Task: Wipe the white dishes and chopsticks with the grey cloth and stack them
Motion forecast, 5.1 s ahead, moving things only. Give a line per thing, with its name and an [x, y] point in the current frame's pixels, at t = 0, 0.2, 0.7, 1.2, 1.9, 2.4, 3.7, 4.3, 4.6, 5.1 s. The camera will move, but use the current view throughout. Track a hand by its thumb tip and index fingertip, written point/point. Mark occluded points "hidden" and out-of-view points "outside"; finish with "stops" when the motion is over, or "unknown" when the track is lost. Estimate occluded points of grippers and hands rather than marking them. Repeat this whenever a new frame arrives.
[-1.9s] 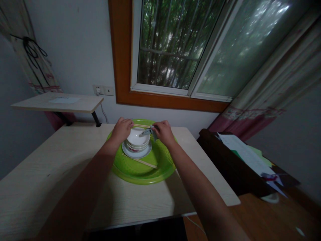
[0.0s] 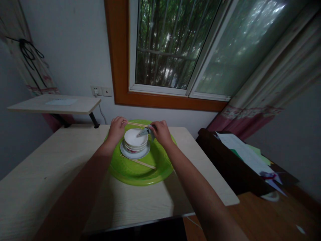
pair of wooden chopsticks: [137, 124] [138, 125] [143, 130] [138, 124] [143, 131] [133, 122] [136, 126] [136, 126] [141, 131] [137, 128]
grey cloth: [147, 132] [148, 132] [142, 134] [148, 132] [142, 135] [145, 132] [145, 128] [142, 132] [147, 129] [150, 131]
left hand: [126, 122]/[127, 123] [129, 124]/[130, 126] [139, 130]/[139, 132] [127, 122]/[126, 123] [140, 132]/[140, 133] [121, 117]/[119, 117] [128, 120]/[124, 120] [128, 119]/[123, 120] [132, 122]/[128, 122] [127, 119]/[123, 119]
right hand: [150, 127]/[150, 126] [149, 128]/[149, 127] [143, 133]/[143, 131] [150, 127]/[150, 127] [142, 135]/[142, 132] [149, 128]/[149, 126] [146, 130]/[147, 128] [148, 128]/[148, 127] [155, 123]/[154, 124] [157, 122]/[156, 122]

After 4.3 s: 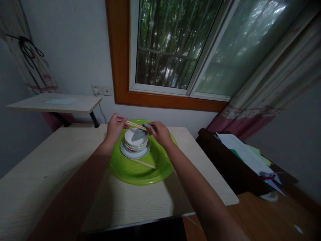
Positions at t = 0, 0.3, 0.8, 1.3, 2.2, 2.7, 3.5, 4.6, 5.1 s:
pair of wooden chopsticks: [136, 125] [142, 131] [137, 127] [138, 124] [145, 127] [149, 129] [140, 123] [143, 124] [146, 129]
grey cloth: [143, 132] [148, 129] [151, 131] [145, 134] [144, 135] [144, 135] [146, 133] [147, 133] [142, 136]
left hand: [128, 118]/[124, 119] [133, 121]/[129, 121] [127, 118]/[124, 119] [130, 119]/[126, 119] [138, 125]/[137, 124] [140, 127]/[139, 128] [129, 120]/[127, 120] [132, 123]/[131, 123] [137, 127]/[136, 129]
right hand: [149, 128]/[149, 127] [155, 123]/[154, 124] [158, 122]/[156, 122] [149, 128]/[149, 127] [146, 130]/[146, 128] [146, 131]/[146, 129] [149, 127]/[149, 126] [150, 127]/[150, 125] [144, 132]/[144, 129]

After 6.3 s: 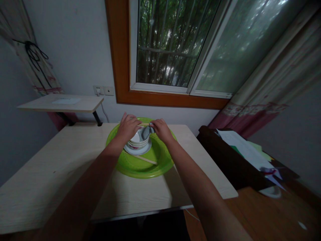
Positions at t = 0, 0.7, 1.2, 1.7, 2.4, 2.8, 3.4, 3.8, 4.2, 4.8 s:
grey cloth: [148, 131] [153, 124] [152, 128] [153, 130] [157, 128] [150, 131] [152, 129] [155, 125] [152, 130] [154, 125]
left hand: [140, 126]/[141, 123] [135, 125]/[138, 123] [137, 126]/[140, 123] [139, 127]/[141, 126] [134, 124]/[136, 124] [137, 126]/[138, 126] [136, 126]/[137, 126] [135, 126]/[135, 127] [137, 127]/[138, 128] [135, 125]/[135, 127]
right hand: [151, 125]/[149, 124] [159, 118]/[158, 117] [151, 124]/[148, 121] [150, 125]/[149, 122] [156, 121]/[154, 119] [149, 127]/[146, 124] [152, 124]/[151, 123] [154, 122]/[153, 120] [150, 128]/[148, 125] [156, 122]/[155, 119]

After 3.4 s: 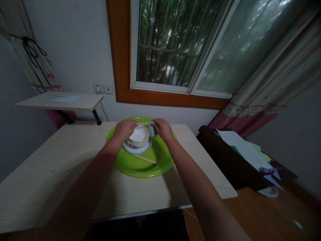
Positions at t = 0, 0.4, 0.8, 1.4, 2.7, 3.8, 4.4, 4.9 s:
left hand: [136, 125]/[137, 125] [135, 125]/[135, 126] [138, 126]/[138, 127] [135, 125]/[136, 126] [139, 128]/[140, 128] [142, 129]/[141, 129] [136, 124]/[137, 125] [140, 126]/[140, 126]
right hand: [152, 124]/[151, 122] [155, 122]/[153, 119] [150, 127]/[148, 125] [156, 121]/[155, 119] [153, 123]/[152, 118] [147, 129]/[146, 127] [151, 126]/[150, 124] [149, 127]/[147, 126]

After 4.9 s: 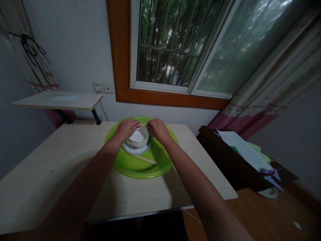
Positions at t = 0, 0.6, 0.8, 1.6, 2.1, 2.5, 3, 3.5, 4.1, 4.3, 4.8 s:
pair of wooden chopsticks: [145, 125] [147, 124] [149, 125] [148, 126] [148, 125] [151, 128] [155, 129] [154, 129] [153, 129] [150, 127] [146, 126]
left hand: [140, 126]/[140, 126] [135, 122]/[136, 121] [136, 123]/[137, 123] [137, 124]/[138, 126] [135, 123]/[136, 124] [141, 127]/[141, 130] [135, 121]/[135, 122] [141, 127]/[142, 127] [140, 127]/[142, 128] [138, 125]/[139, 126] [137, 124]/[138, 125]

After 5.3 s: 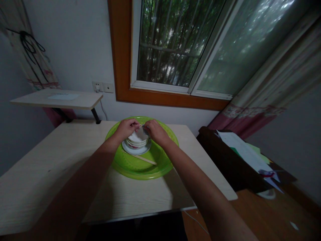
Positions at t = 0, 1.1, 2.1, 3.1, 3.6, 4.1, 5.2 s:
pair of wooden chopsticks: [146, 127] [137, 120] [134, 118] [142, 123] [137, 117] [141, 125] [141, 119]
grey cloth: [145, 130] [149, 129] [149, 128] [149, 128] [152, 127] [153, 129] [154, 124]
left hand: [140, 126]/[140, 127] [126, 114]/[126, 115] [122, 113]/[121, 113] [137, 124]/[137, 124] [131, 119]/[133, 119] [137, 125]/[138, 126] [136, 121]/[137, 121]
right hand: [146, 129]/[143, 128] [149, 127]/[148, 127] [149, 125]/[150, 125] [149, 126]/[149, 126] [154, 122]/[154, 122] [152, 123]/[151, 123] [152, 124]/[151, 120]

